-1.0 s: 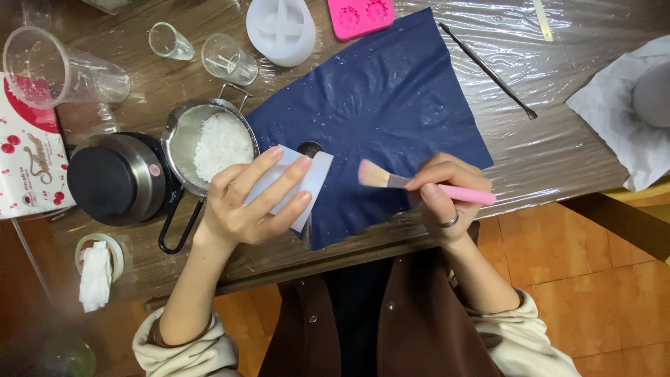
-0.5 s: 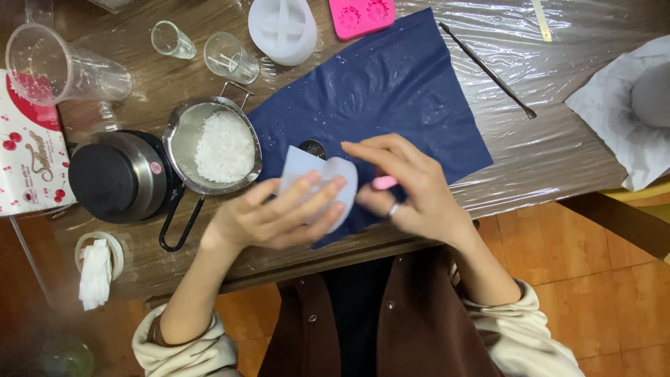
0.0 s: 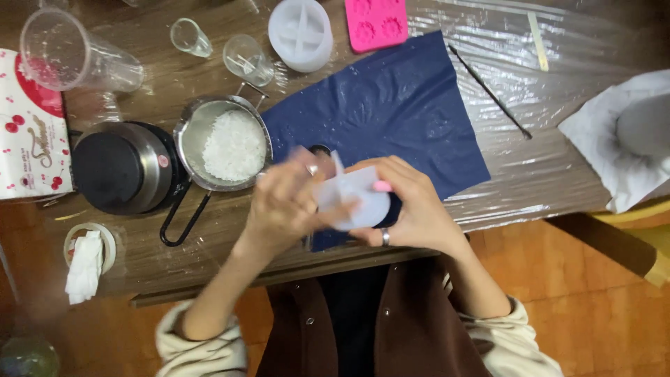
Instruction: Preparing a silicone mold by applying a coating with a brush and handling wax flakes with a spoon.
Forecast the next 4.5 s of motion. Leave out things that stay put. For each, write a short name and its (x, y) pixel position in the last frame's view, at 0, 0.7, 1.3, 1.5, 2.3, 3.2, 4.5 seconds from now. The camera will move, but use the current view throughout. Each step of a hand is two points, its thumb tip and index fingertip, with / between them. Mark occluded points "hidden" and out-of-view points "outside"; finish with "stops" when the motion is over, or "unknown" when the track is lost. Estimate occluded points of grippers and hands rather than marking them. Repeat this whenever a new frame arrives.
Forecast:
pink-handled makeup brush: (382, 187) (369, 218) (356, 224) (400, 163) (318, 71) (417, 248) (367, 254)
translucent silicone mold piece with protruding cross fins: (352, 198) (329, 208) (308, 208) (336, 140) (351, 22) stops
round white silicone cup mold with four compartments: (300, 35) (300, 35) (300, 35) (300, 35) (298, 37) (320, 180) (306, 187)
left hand: (320, 179)/(356, 195) (261, 175)/(294, 132) (265, 175)/(299, 135) (275, 182)/(299, 147) (281, 190)/(296, 171) (296, 178)/(301, 150) (256, 177)/(310, 139)
right hand: (346, 234)/(350, 172) (327, 251)/(358, 193) (331, 211)/(334, 207) (371, 149)/(378, 141) (324, 62)/(311, 53) (420, 260)/(389, 218) (354, 258)/(349, 245)

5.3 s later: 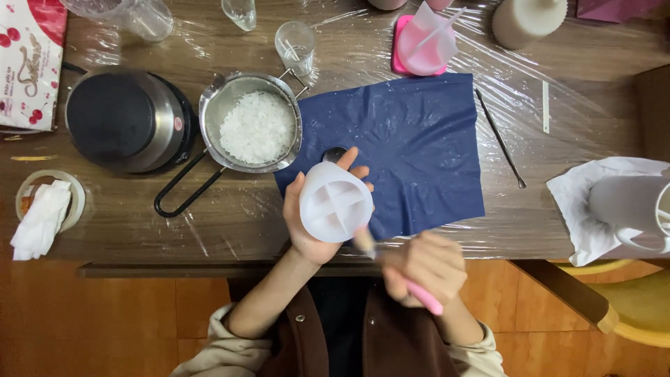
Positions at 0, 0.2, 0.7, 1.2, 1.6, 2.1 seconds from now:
pink-handled makeup brush: (398, 272) (400, 272) (435, 273) (439, 265) (438, 296) (371, 279)
round white silicone cup mold with four compartments: (335, 202) (339, 204) (340, 210) (336, 210) (337, 217) (341, 222)
left hand: (299, 175)/(353, 152) (304, 180)/(354, 156) (310, 187)/(356, 160) (305, 175)/(352, 172) (302, 181)/(351, 181) (306, 196)/(355, 191)
right hand: (389, 274)/(387, 261) (390, 286)/(385, 263) (427, 263)/(419, 259) (439, 253)/(428, 254) (412, 272)/(395, 258) (367, 277)/(351, 240)

